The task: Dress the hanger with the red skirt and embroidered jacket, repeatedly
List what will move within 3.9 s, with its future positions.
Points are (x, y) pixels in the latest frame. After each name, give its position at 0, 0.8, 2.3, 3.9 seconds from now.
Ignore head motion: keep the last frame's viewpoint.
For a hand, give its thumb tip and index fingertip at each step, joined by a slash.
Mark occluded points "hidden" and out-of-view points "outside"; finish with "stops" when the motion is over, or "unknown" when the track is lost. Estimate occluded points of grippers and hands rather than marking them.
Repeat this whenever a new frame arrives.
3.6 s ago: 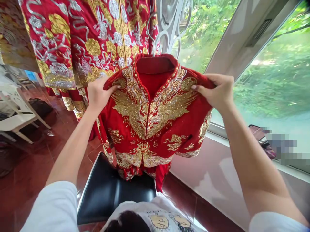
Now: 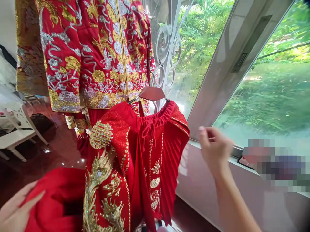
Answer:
red drawstring skirt: (138, 164) (139, 161) (148, 169) (154, 169)
right hand: (200, 128)/(199, 133) (147, 193)/(147, 194) (241, 173)/(204, 170) unknown

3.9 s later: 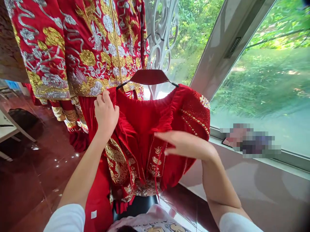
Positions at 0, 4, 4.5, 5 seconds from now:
red drawstring skirt: (153, 151) (142, 155) (147, 154) (161, 141)
left hand: (116, 104)/(110, 93) (97, 59)/(94, 68) (182, 85)/(176, 80) (183, 83)/(172, 86)

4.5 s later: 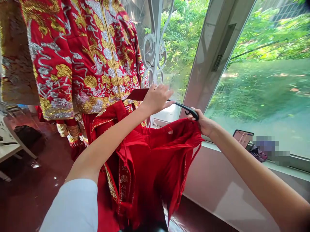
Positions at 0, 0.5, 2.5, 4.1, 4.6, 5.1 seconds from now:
red drawstring skirt: (148, 168) (161, 153) (149, 152) (144, 148) stops
left hand: (174, 100)/(168, 96) (175, 97)/(166, 101) (118, 93)/(114, 106) unknown
right hand: (189, 107)/(193, 118) (200, 84)/(203, 75) unknown

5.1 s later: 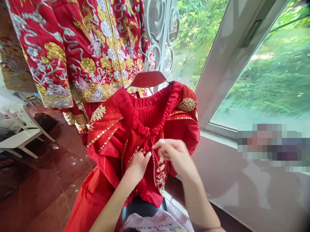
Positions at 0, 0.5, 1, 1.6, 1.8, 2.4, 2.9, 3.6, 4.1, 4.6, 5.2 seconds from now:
red drawstring skirt: (145, 140) (146, 149) (144, 151) (135, 152) (136, 149) (141, 147) (140, 145) (142, 146) (144, 147) (142, 148) (141, 147)
left hand: (150, 161)/(153, 158) (104, 113)/(101, 107) (106, 98)/(105, 95) (132, 131)/(133, 130) (134, 131)/(137, 129) (136, 158)/(136, 164) (131, 161)/(135, 154) (133, 147)/(131, 143) (72, 163)/(81, 158) (137, 147)/(137, 153) (116, 117)/(111, 118)
right hand: (162, 135)/(158, 143) (184, 96)/(185, 98) (186, 106)/(189, 109) (135, 137)/(138, 145) (131, 133)/(134, 139) (139, 146)/(137, 146) (134, 152)/(134, 153) (133, 157)/(130, 158) (133, 158)/(132, 164) (138, 154)/(137, 156) (152, 125)/(151, 123)

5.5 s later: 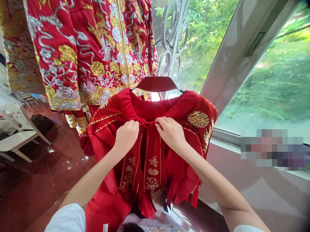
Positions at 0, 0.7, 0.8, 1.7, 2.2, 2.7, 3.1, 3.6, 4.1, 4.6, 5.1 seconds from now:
red drawstring skirt: (150, 151) (149, 149) (149, 149) (150, 147) (149, 147) (147, 145) (147, 147) (147, 149) (149, 151) (148, 148) (150, 150)
left hand: (140, 127)/(141, 130) (137, 106)/(132, 107) (129, 100)/(121, 100) (148, 96)/(145, 100) (151, 106)/(146, 107) (145, 112)/(146, 111) (138, 114)/(139, 115) (139, 112)/(138, 111) (143, 112)/(140, 111) (141, 114)/(143, 109) (146, 112)/(148, 114)
right hand: (157, 125)/(157, 126) (181, 124)/(177, 120) (188, 120)/(184, 117) (159, 102)/(158, 84) (153, 107)/(142, 95) (152, 107)/(151, 85) (167, 113)/(163, 96) (166, 114)/(161, 107) (171, 107)/(174, 103) (171, 113)/(173, 103) (149, 121)/(151, 107)

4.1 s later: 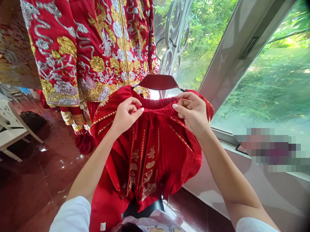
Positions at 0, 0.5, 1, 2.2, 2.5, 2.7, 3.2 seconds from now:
left hand: (144, 110)/(141, 109) (143, 112)/(145, 107) (147, 110)/(149, 113) (136, 114)/(138, 113) (142, 109)/(139, 107) (143, 107)/(138, 107) (126, 99)/(124, 88)
right hand: (173, 105)/(175, 101) (172, 111)/(174, 102) (150, 119)/(152, 105) (156, 128)/(164, 114) (181, 112)/(180, 103) (180, 108)/(178, 101) (195, 102)/(196, 90)

